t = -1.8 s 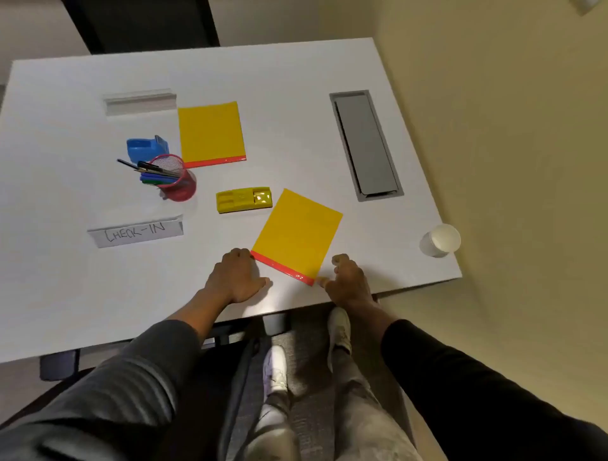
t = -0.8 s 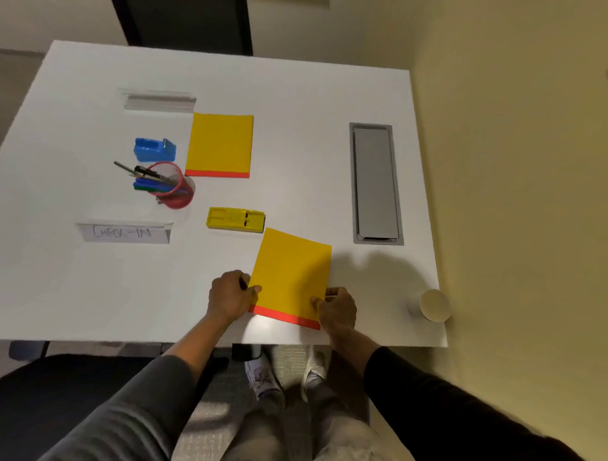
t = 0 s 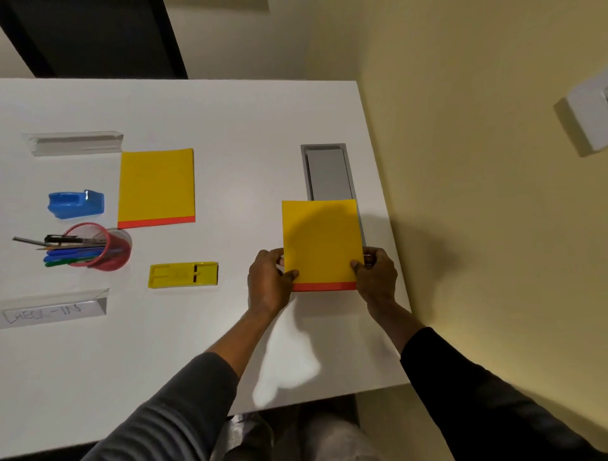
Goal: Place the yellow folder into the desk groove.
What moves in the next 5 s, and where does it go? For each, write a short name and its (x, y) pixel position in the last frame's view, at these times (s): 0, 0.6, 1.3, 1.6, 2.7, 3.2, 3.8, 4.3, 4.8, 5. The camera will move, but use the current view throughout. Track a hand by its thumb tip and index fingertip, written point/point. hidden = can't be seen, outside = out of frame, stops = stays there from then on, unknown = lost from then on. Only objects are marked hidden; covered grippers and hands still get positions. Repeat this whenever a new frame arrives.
yellow folder with red spine: (322, 244) (351, 224) (357, 231) (360, 231) (363, 230) (363, 230) (363, 230) (363, 230) hidden hidden
yellow folder with red spine: (157, 187) (157, 187) (157, 187) (157, 187) (159, 183) (181, 192) (214, 200) (271, 195) (355, 223) (357, 225)
left hand: (296, 272)/(286, 252) (332, 249)/(322, 233) (352, 261)/(330, 242) (353, 265)/(333, 244) (173, 211)/(133, 200) (177, 215)/(142, 206) (181, 206)/(172, 204) (245, 203)/(235, 198) (321, 240)/(324, 233) (320, 245)/(332, 238)
right hand: (352, 261)/(362, 252) (380, 237)/(388, 228) (371, 259)/(390, 240) (372, 259)/(390, 241) (201, 235)/(183, 205) (206, 238)/(209, 216) (242, 208)/(254, 207) (306, 209)/(316, 198) (392, 246)/(397, 230) (385, 246)/(398, 232)

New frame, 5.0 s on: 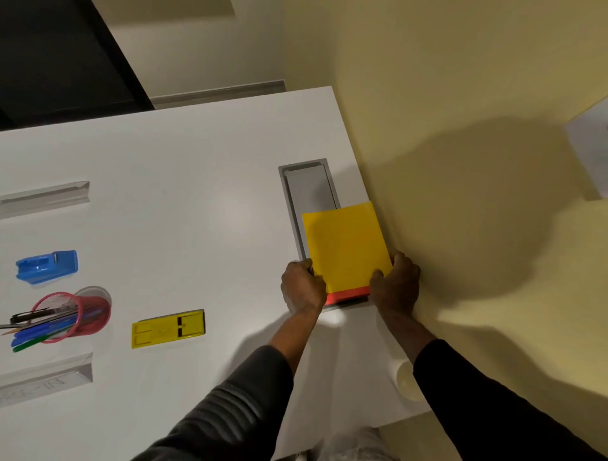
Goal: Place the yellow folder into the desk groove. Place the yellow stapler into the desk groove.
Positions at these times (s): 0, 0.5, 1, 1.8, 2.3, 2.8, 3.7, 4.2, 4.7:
yellow stapler: (168, 329) (168, 329) (168, 329) (168, 329) (156, 329) (171, 328) (311, 231) (337, 188) (337, 199)
left hand: (309, 280)/(321, 271) (331, 275)/(326, 272) (343, 274)/(325, 270) (330, 277)/(316, 276) (192, 317)/(176, 317) (155, 342)/(145, 339) (287, 293)/(261, 262) (290, 317)/(265, 264) (291, 315)/(263, 263)
right hand: (379, 273)/(391, 255) (369, 278)/(387, 255) (367, 284)/(386, 259) (369, 285)/(388, 257) (259, 307)/(259, 277) (194, 344)/(181, 313) (322, 246)/(322, 222) (344, 207)/(344, 178) (346, 215)/(342, 187)

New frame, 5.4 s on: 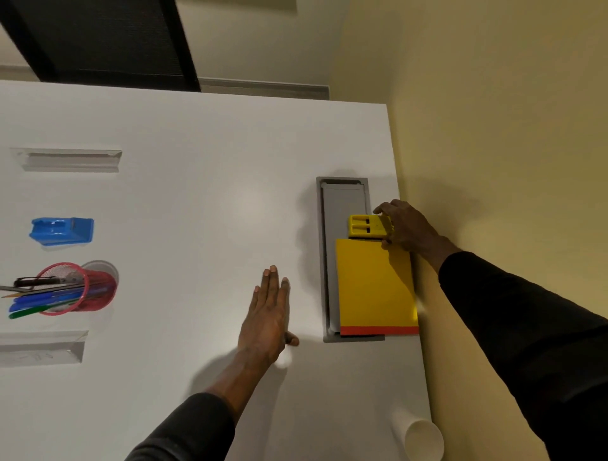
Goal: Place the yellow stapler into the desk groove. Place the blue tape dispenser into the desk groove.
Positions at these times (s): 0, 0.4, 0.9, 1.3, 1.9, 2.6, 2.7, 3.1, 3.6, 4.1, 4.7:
blue tape dispenser: (62, 231) (62, 231) (62, 231) (56, 230) (96, 227) (279, 224) (294, 214) (371, 185) (374, 201) (374, 202) (386, 204)
left hand: (297, 338)/(282, 275) (267, 322)/(220, 280) (225, 340)/(161, 294) (221, 339)/(159, 294) (221, 339)/(156, 297) (280, 319)/(243, 270) (283, 320)/(251, 270) (284, 319)/(254, 269) (285, 319)/(252, 268) (286, 319)/(252, 268) (289, 319)/(259, 266)
right hand: (383, 246)/(379, 212) (331, 233)/(328, 206) (146, 259)/(140, 243) (65, 252)/(66, 213) (110, 239)/(114, 219) (279, 239)/(288, 225) (300, 230)/(310, 211) (380, 201)/(380, 176) (389, 211)/(380, 189) (393, 211)/(382, 191) (401, 210)/(389, 191)

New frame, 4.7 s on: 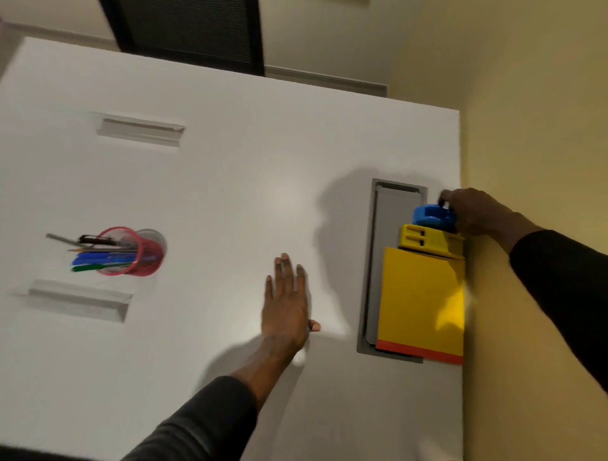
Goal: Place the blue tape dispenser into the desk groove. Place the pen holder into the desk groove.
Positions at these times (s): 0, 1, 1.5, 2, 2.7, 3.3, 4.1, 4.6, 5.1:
pink mesh pen holder with pens: (128, 252) (128, 252) (111, 258) (179, 256) (393, 337) (444, 380) (440, 377) (444, 380) (447, 384)
left hand: (316, 320)/(294, 262) (83, 291)/(38, 290) (100, 274)/(83, 267) (176, 278)/(156, 256) (390, 376)/(384, 336) (435, 409)/(440, 370) (436, 400)/(438, 367) (444, 408)/(437, 367) (406, 452)/(409, 423)
right hand: (451, 225)/(440, 203) (137, 288)/(138, 232) (103, 288)/(105, 235) (173, 288)/(191, 234) (372, 366)/(418, 322) (422, 408)/(471, 376) (427, 403)/(482, 375) (438, 410)/(506, 390) outside

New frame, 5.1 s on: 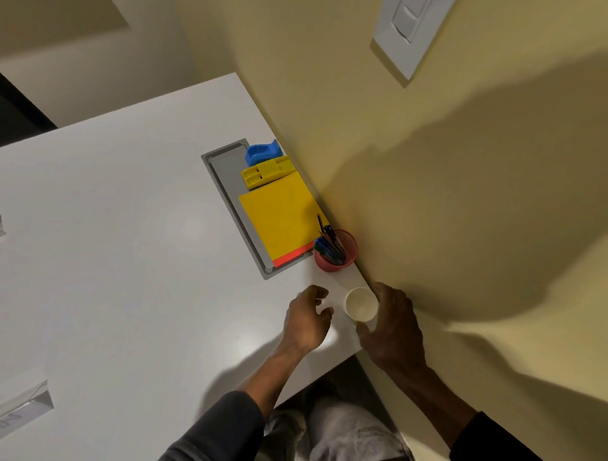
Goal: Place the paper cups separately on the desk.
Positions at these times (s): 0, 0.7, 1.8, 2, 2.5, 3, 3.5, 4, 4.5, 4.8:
white paper cup: (361, 305) (347, 309) outside outside outside outside (61, 402) (58, 393) (55, 395) (60, 389)
white paper cup: (358, 307) (343, 313) outside outside outside outside outside outside outside outside
left hand: (329, 309)/(324, 292) (329, 333)/(331, 299) outside outside outside outside outside outside outside outside
right hand: (353, 324)/(376, 285) (334, 332)/(350, 292) outside outside outside outside (58, 431)/(37, 396) (59, 418)/(20, 390) (52, 420)/(11, 393) (73, 421)/(18, 380)

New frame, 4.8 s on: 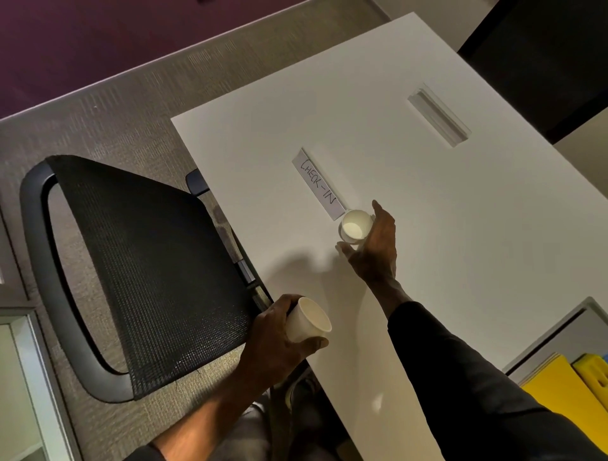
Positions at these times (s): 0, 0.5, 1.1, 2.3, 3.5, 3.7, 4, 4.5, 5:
white paper cup: (307, 321) (307, 319) (275, 351) outside outside outside outside outside outside
left hand: (328, 340)/(307, 300) (330, 341)/(304, 297) (294, 369)/(267, 323) outside outside outside outside outside outside
right hand: (339, 247)/(375, 208) (345, 293)/(377, 265) (253, 370)/(293, 308) outside outside outside outside outside outside

